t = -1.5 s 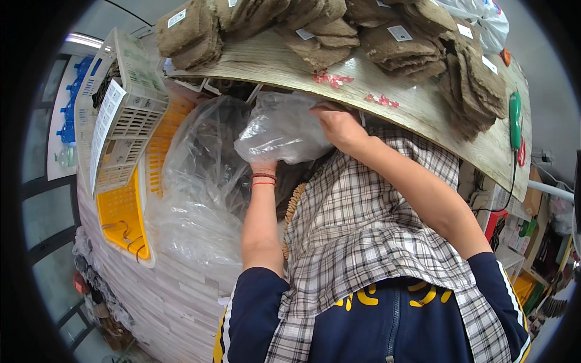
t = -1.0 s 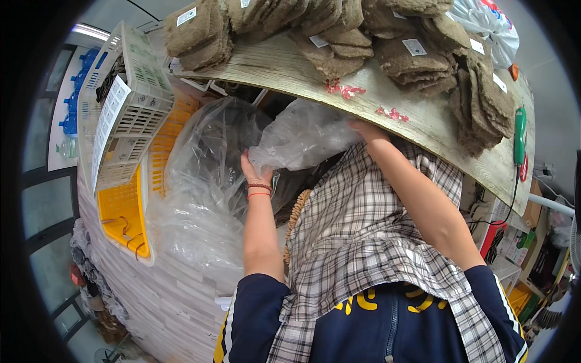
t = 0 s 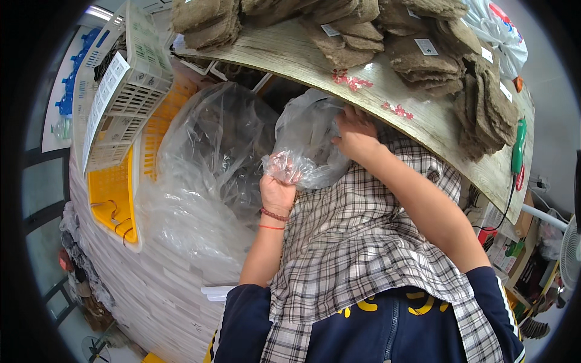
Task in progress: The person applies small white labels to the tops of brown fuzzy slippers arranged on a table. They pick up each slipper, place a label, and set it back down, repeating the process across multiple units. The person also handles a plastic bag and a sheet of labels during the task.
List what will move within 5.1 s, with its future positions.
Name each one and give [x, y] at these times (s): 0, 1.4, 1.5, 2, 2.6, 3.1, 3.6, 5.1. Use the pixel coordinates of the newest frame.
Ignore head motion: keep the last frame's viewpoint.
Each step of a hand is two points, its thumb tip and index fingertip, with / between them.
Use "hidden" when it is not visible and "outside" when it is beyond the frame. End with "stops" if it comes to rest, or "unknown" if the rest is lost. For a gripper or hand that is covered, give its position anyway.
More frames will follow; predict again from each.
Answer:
translucent plastic bag: [307, 141] [325, 118] stops
clear plastic bag: hidden [462, 189] [449, 209] [497, 203] [521, 209] [515, 226] [496, 229] [497, 244]
left hand: [275, 163]/[281, 159] [330, 135]/[336, 123] [364, 160]/[364, 137] [293, 120]/[307, 120] [320, 98]/[314, 100] [429, 114]/[430, 106] [378, 129]/[384, 123] [346, 160]/[345, 139]
right hand: [334, 137]/[340, 122] [442, 187]/[451, 166] [417, 202]/[425, 182] [506, 193]/[492, 187] [520, 183]/[507, 164] [489, 162]/[472, 161] [435, 191]/[439, 185] [448, 221]/[439, 217]

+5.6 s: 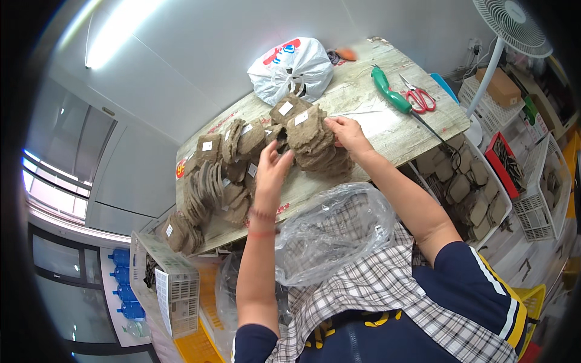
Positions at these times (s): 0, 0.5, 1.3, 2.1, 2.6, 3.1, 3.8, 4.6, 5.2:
stack of brown fuzzy slipper pieces: [309, 132] [296, 137] [295, 138] [284, 147] [285, 149] [289, 153] [292, 146] [289, 150] [293, 147]
left hand: [292, 154]/[277, 146] [293, 141]/[281, 130] [284, 143]/[285, 133] [280, 150]/[279, 147] [289, 158]/[282, 142] [294, 165]/[281, 148] [297, 157]/[283, 146] [287, 159]/[274, 146] [305, 154]/[275, 140]
right hand: [326, 121]/[327, 127] [313, 143]/[314, 135] [299, 164]/[300, 147] [315, 160]/[327, 143] [316, 166]/[321, 151] [315, 172]/[317, 160] [307, 180]/[304, 167] [312, 169]/[324, 150] [303, 181]/[308, 171]

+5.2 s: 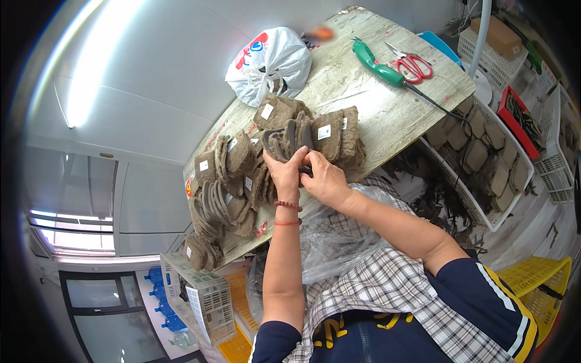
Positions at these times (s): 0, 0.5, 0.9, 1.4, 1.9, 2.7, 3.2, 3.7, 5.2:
stack of brown fuzzy slipper pieces: [288, 142] [292, 139] [292, 139] [292, 136] [303, 127] [301, 137] [307, 128] [308, 127] [322, 128]
left hand: [301, 148]/[271, 141] [300, 149]/[259, 135] [299, 148]/[257, 132] [304, 138]/[268, 134] [313, 136]/[273, 129] [301, 141]/[269, 133] [307, 129]/[279, 130] [308, 135]/[283, 126] [326, 136]/[291, 125]
right hand: [304, 174]/[307, 163] [348, 135]/[361, 120] [341, 137]/[356, 117] [313, 157]/[317, 135] [317, 162]/[317, 140] [345, 140]/[355, 122] [322, 158]/[323, 132] [364, 146]/[379, 131] [372, 138]/[390, 114]

